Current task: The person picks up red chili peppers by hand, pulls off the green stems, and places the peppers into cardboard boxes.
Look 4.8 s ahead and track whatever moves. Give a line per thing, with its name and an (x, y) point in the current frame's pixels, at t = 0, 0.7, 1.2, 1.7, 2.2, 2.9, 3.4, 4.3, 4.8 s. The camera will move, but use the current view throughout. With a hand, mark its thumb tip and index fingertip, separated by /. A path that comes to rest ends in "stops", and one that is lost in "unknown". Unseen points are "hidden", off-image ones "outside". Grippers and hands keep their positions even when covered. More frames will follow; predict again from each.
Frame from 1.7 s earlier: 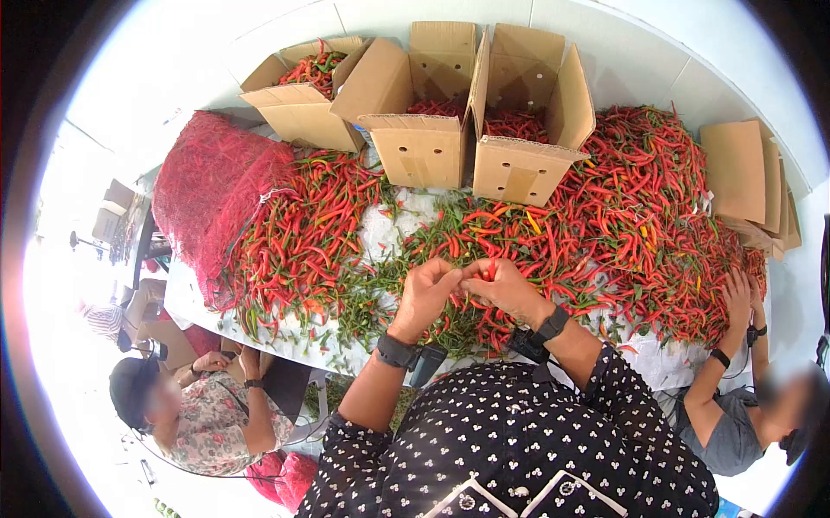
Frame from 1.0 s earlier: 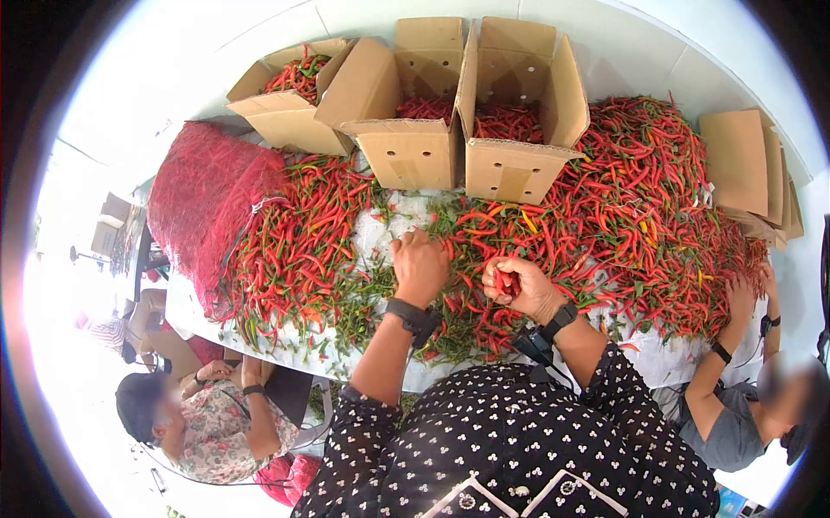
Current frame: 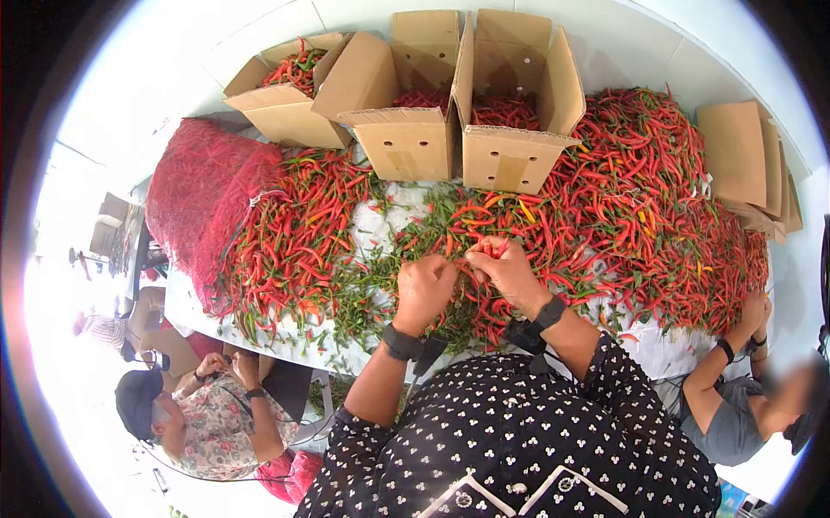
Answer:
handful of red chili peppers: (488, 256) (495, 265) (484, 263) (493, 259) (529, 256) (503, 255) (516, 266) (506, 249) (510, 248)
red chili pepper: hidden (440, 246) (449, 250) (471, 262) hidden hidden hidden hidden hidden
red chili pepper: hidden hidden hidden hidden (476, 222) (480, 248) hidden hidden hidden
left hand: (455, 268)/(450, 269) (434, 253)/(429, 247) (453, 272)/(453, 259) (458, 271)/(453, 272) (474, 240)/(472, 233) (476, 267)/(472, 255) (450, 225)/(444, 221) (480, 270)/(477, 267) (489, 286)/(488, 282)
right hand: (470, 253)/(473, 258) (481, 256)/(482, 264) (464, 260)/(461, 261) (477, 250)/(477, 254) (535, 234)/(524, 240) (494, 244)/(489, 246) (511, 243)/(504, 250) (498, 239)/(490, 241) (510, 231)/(503, 237)

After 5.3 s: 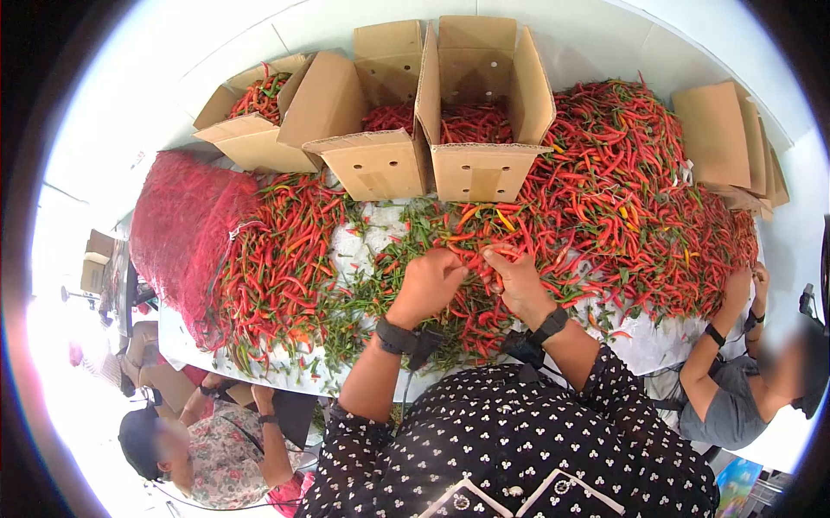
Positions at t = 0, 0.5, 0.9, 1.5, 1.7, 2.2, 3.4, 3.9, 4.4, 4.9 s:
red chili pepper: hidden hidden (416, 253) (444, 251) (460, 260) (472, 266) hidden hidden hidden hidden
red chili pepper: hidden hidden hidden hidden hidden hidden (427, 269) (462, 278) (473, 290) (516, 277)
left hand: (463, 271)/(456, 272) (428, 260)/(424, 254) (431, 252)/(432, 250) (445, 257)/(443, 251) (456, 267)/(457, 258) (462, 278)/(459, 269) (427, 281)/(426, 275) (458, 288)/(453, 281) (465, 306)/(462, 304) (455, 246)/(459, 238)
right hand: (489, 251)/(485, 252) (487, 258)/(487, 262) (464, 272)/(462, 267) (486, 266)/(486, 267) (472, 266)/(471, 264) (474, 275)/(471, 271) (346, 85)/(360, 63) (486, 291)/(485, 291) (479, 283)/(475, 288) (520, 261)/(515, 270)

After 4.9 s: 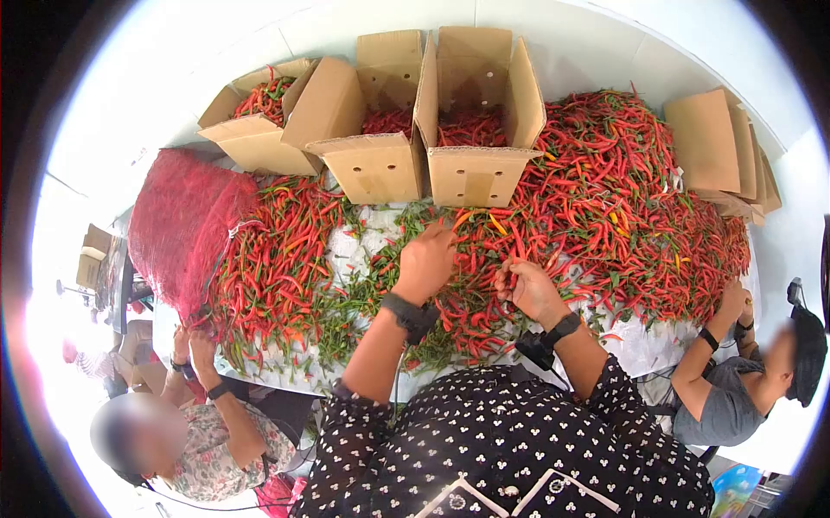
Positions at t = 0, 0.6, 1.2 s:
red chili pepper: (507, 278) (476, 279) (487, 290)
red chili pepper: (455, 227) (442, 272) (472, 282)
left hand: (449, 247)/(452, 240) (455, 289)/(453, 281) (469, 284)/(464, 286)
right hand: (512, 263)/(506, 271) (465, 278)/(461, 278) (470, 290)/(474, 295)

